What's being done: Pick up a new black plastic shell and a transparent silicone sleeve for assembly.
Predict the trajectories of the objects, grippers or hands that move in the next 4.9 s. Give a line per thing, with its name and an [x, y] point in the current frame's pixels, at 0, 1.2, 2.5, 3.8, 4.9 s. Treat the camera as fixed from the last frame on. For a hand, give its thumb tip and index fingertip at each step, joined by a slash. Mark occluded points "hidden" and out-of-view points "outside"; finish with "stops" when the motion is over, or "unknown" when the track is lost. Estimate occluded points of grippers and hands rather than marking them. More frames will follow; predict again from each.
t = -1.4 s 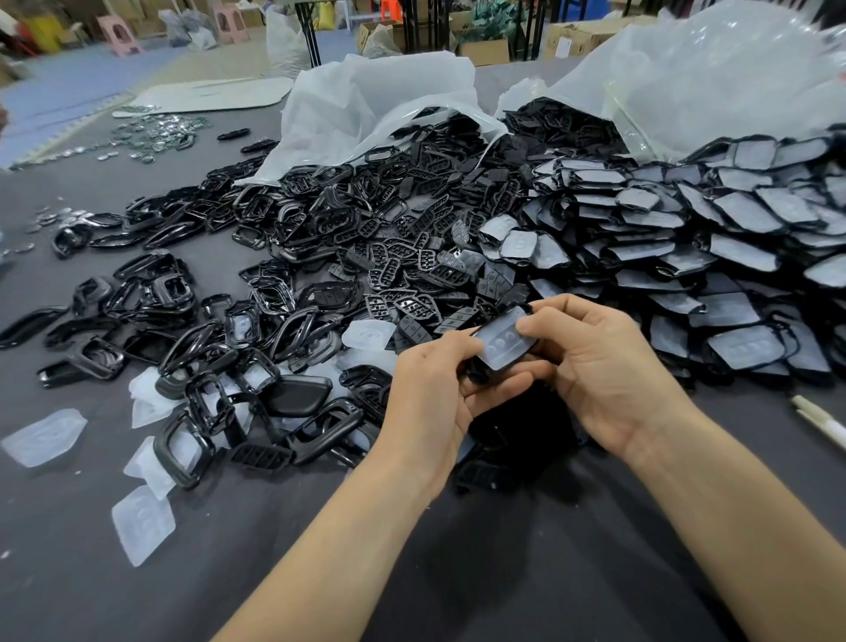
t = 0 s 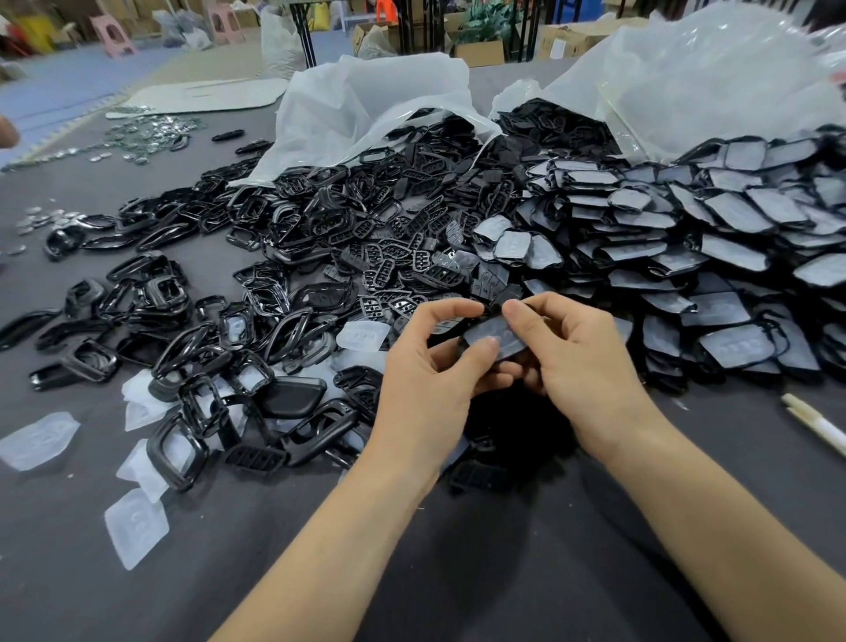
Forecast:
black key shell with translucent sleeve: [494, 338] [504, 349] [493, 349] [494, 333] [512, 324]
left hand: [493, 342]/[490, 314] [491, 341]/[524, 345] [473, 337]/[512, 333] [485, 336]/[496, 325] [489, 337]/[505, 300]
right hand: [505, 300]/[499, 325] [501, 308]/[500, 333] [498, 314]/[493, 335] [511, 302]/[504, 316] [540, 307]/[539, 318]

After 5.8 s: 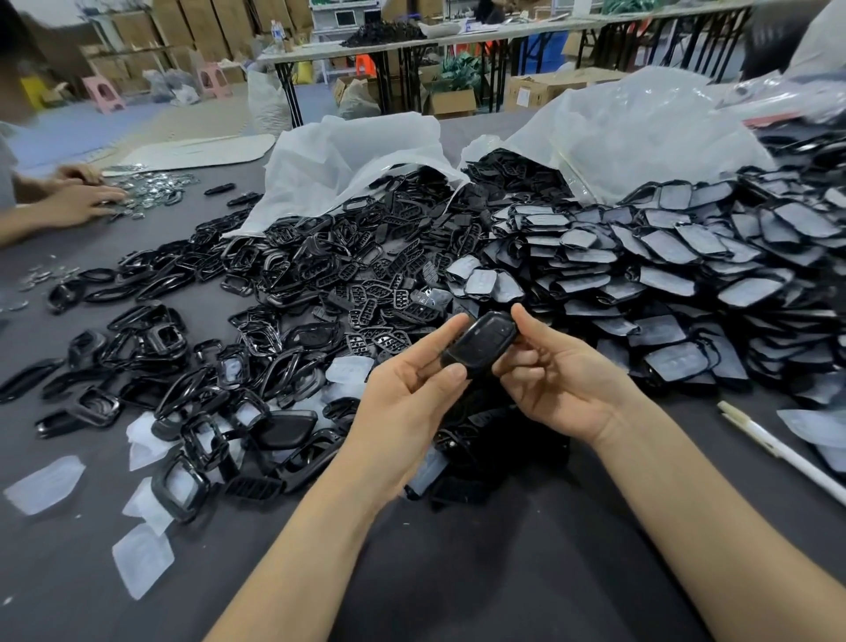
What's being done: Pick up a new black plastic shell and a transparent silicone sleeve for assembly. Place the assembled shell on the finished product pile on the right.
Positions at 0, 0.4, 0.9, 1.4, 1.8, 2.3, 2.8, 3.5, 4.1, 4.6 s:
black key shell with translucent sleeve: [482, 340] [511, 348] [795, 352] outside hidden hidden hidden hidden hidden hidden
left hand: [467, 373]/[469, 317] [453, 382]/[502, 343] [522, 427]/[565, 350] [476, 424]/[508, 394] [486, 405]/[507, 371] [399, 345]/[413, 309] [310, 277]/[331, 281] [348, 260]/[359, 258] [475, 412]/[454, 405] [443, 348]/[452, 364]
right hand: [508, 306]/[503, 329] [501, 328]/[495, 339] [823, 351]/[827, 340] outside [578, 290]/[579, 299] [460, 376]/[441, 353] [478, 339]/[472, 321] [488, 321]/[481, 310] [502, 322]/[494, 306] [468, 332]/[461, 331]

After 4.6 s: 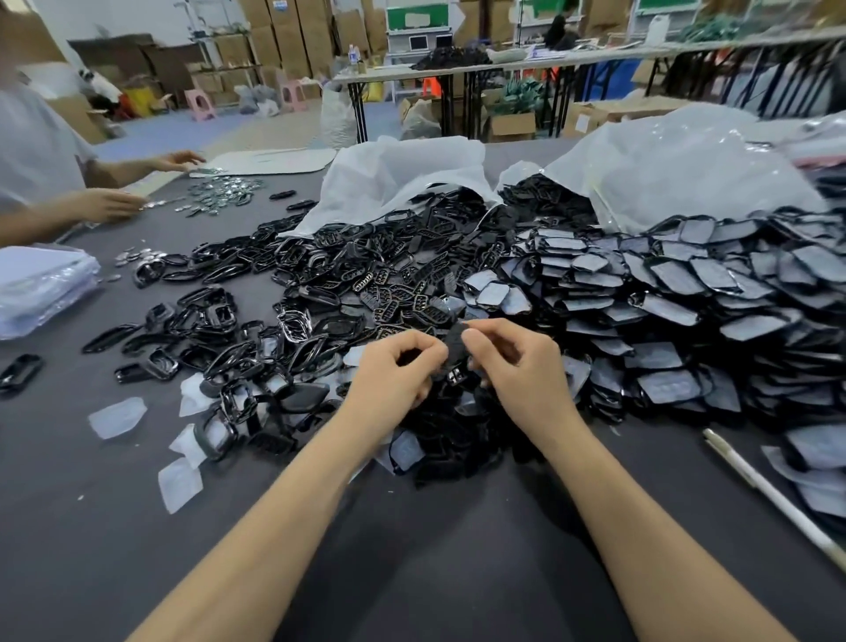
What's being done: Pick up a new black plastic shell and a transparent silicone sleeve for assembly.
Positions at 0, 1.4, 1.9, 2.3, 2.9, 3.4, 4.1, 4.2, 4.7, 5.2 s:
glossy black plastic shell frame: hidden hidden hidden [464, 350] [430, 320] [446, 320] [455, 325] [455, 326] [456, 329] [464, 332]
black plastic button insert: [456, 345] [483, 330] [495, 334] [500, 328] [474, 322] [457, 332] [468, 329] [468, 329] [466, 330] [485, 326]
left hand: [441, 347]/[445, 361] [366, 312]/[352, 274] [453, 357]/[459, 327] [461, 366]/[465, 318] [416, 328]/[419, 299] [426, 334]/[435, 297] [441, 347]/[459, 319] [443, 346]/[459, 320] [451, 348]/[461, 328] [442, 338]/[463, 329]
right hand: [464, 334]/[457, 333] [478, 340]/[476, 305] [501, 326]/[494, 319] [508, 321]/[501, 312] [484, 331]/[474, 320] [464, 342]/[468, 338] [473, 338]/[473, 343] [473, 339]/[473, 342] [470, 344]/[474, 349] [506, 327]/[500, 317]

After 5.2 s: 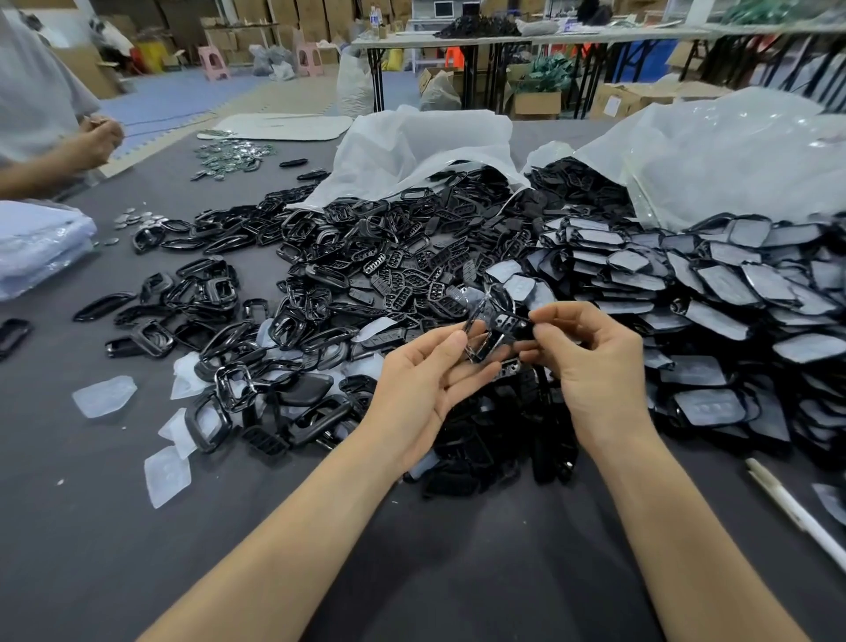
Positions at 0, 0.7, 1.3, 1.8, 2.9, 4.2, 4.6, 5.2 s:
glossy black plastic shell frame: [486, 331] [497, 341] [499, 337] [504, 333] [490, 353] [341, 302] [342, 306] [373, 316]
black plastic button insert: [510, 326] [503, 347] [502, 341] [508, 336] [492, 354] hidden hidden hidden
left hand: [462, 336]/[486, 328] [479, 352]/[501, 340] [485, 352]/[504, 337] [504, 365]/[500, 345] [473, 359]/[465, 370] [344, 296]/[346, 284] [343, 298]/[340, 282] [376, 307]/[378, 295]
right hand: [533, 328]/[530, 318] [520, 328]/[503, 323] [511, 320]/[529, 278] [511, 324]/[509, 304] [501, 339]/[507, 343] [447, 363]/[446, 354] [425, 396]/[410, 370] [414, 389]/[435, 373]

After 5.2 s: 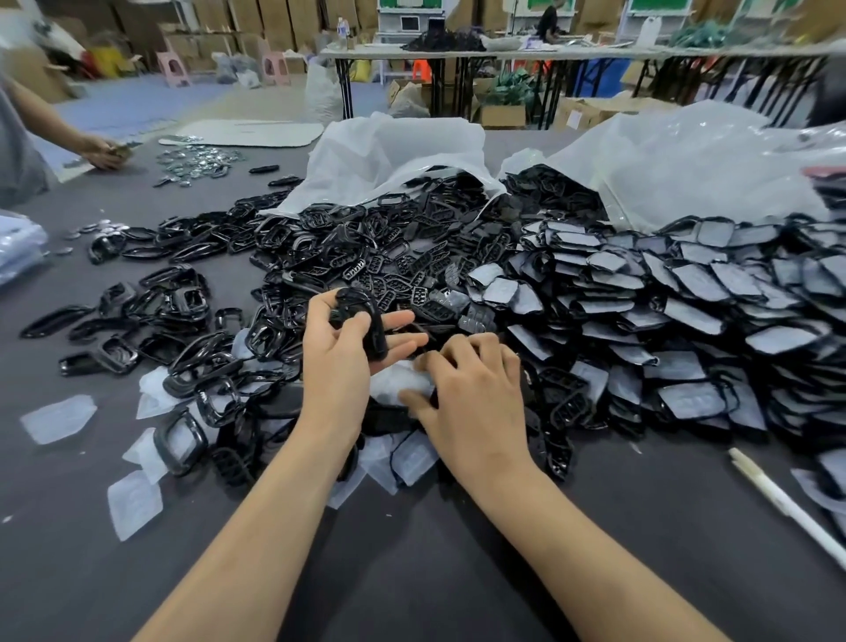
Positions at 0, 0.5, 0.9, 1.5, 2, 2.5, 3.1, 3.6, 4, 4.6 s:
glossy black plastic shell frame: [358, 322] [362, 327] [356, 326] [417, 341] [428, 348] [404, 342] [417, 331] [376, 313] [404, 331] [431, 367]
translucent silicone sleeve: hidden hidden [445, 349] [467, 337] [480, 346] [462, 350] [469, 350] [520, 312] [509, 312] [485, 339]
translucent silicone sleeve: hidden hidden hidden hidden hidden hidden hidden [436, 337] [456, 436] [456, 436]
left hand: [361, 312]/[364, 299] [363, 320]/[368, 302] [354, 319]/[358, 299] [422, 326]/[429, 313] [431, 336]/[439, 322] [409, 334]/[416, 323] [424, 326]/[433, 304] [378, 306]/[386, 287] [402, 316]/[414, 300] [423, 334]/[449, 317]
right hand: [403, 396]/[423, 378] [395, 401]/[410, 380] [479, 329]/[469, 337] [489, 328]/[485, 334] [496, 330]/[491, 333] [487, 339]/[465, 331] [474, 334]/[472, 332] [532, 302]/[533, 307] [521, 307]/[527, 301] [500, 334]/[498, 316]

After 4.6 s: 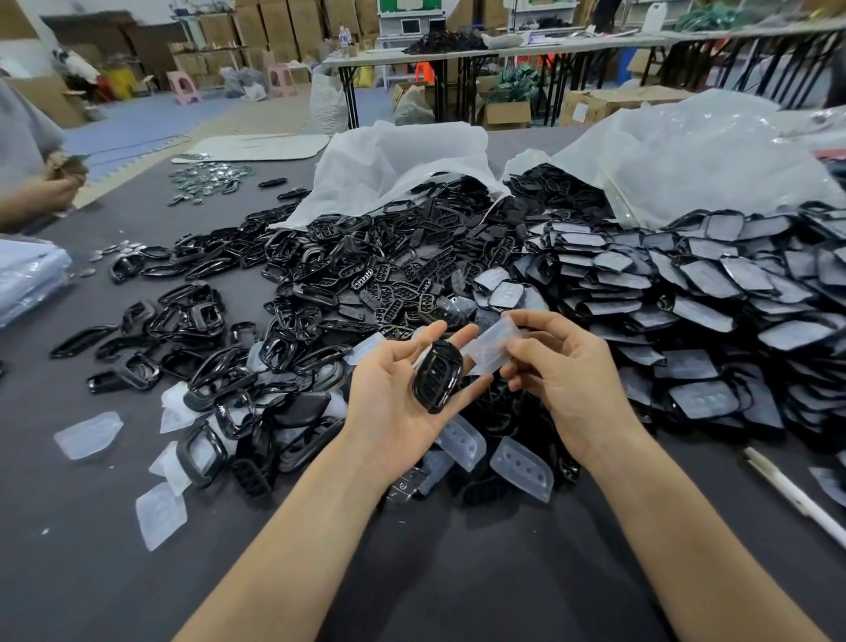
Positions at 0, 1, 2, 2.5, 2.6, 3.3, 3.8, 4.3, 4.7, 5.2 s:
glossy black plastic shell frame: [438, 375] [436, 353] [451, 352] [446, 343] [449, 343] [464, 351] [468, 353] [472, 356] [467, 356] [462, 357]
translucent silicone sleeve: [490, 345] [458, 391] [477, 367] [529, 330] [510, 337] [476, 363] [476, 355] [483, 362] [476, 358] [471, 357]
left hand: [428, 344]/[454, 325] [446, 362]/[439, 325] [463, 362]/[481, 328] [453, 351]/[464, 332] [454, 352]/[464, 334] [492, 360]/[497, 334] [485, 359]/[494, 331] [496, 364]/[500, 333] [483, 362]/[494, 336] [481, 362]/[493, 341]
right hand: [505, 340]/[502, 323] [462, 372]/[459, 383] [482, 345]/[478, 352] [545, 310]/[549, 301] [525, 319]/[531, 310] [482, 344]/[488, 336] [485, 340]/[510, 316] [492, 348]/[507, 322] [490, 344]/[485, 320] [483, 344]/[478, 313]

